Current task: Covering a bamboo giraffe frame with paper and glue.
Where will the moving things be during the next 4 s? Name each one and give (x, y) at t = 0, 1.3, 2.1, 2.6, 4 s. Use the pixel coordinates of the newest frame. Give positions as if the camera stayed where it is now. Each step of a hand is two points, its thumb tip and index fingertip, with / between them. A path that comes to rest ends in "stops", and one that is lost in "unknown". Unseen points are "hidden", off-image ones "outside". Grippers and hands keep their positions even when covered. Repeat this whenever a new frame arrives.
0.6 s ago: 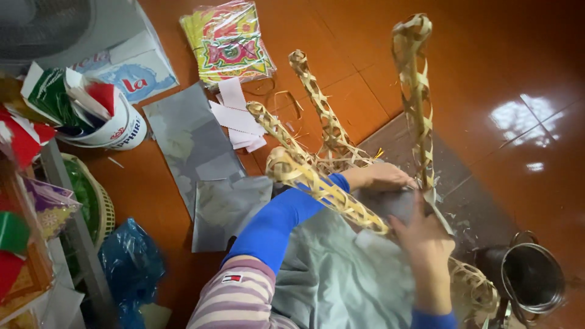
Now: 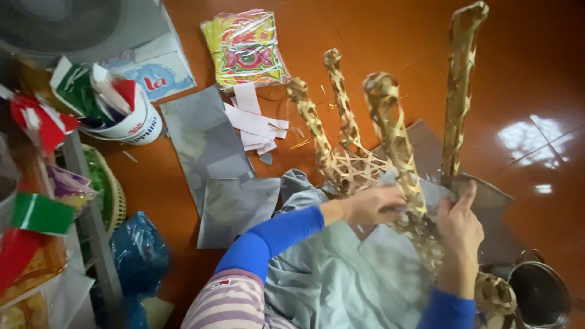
left hand: (399, 217)/(406, 206) (403, 221)/(421, 213) (398, 207)/(416, 187) (392, 202)/(413, 186) (399, 210)/(402, 201)
right hand: (444, 197)/(474, 184) (457, 198)/(481, 181) (457, 201)/(477, 186) (458, 199)/(476, 185) (463, 198)/(480, 188)

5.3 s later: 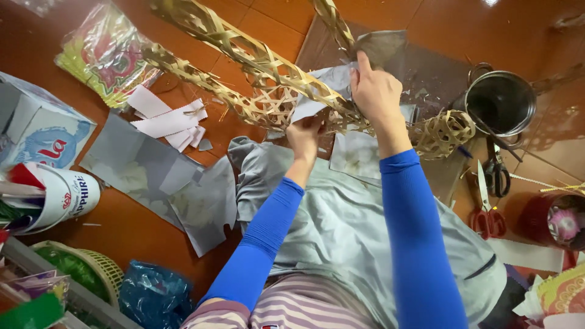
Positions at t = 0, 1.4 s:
woven bamboo giraffe frame: (324, 106) (316, 117)
pale gray paper piece: (331, 84) (313, 90)
left hand: (320, 115)/(318, 110) (331, 133)/(330, 128)
right hand: (354, 69)/(361, 52) (336, 72)/(341, 55)

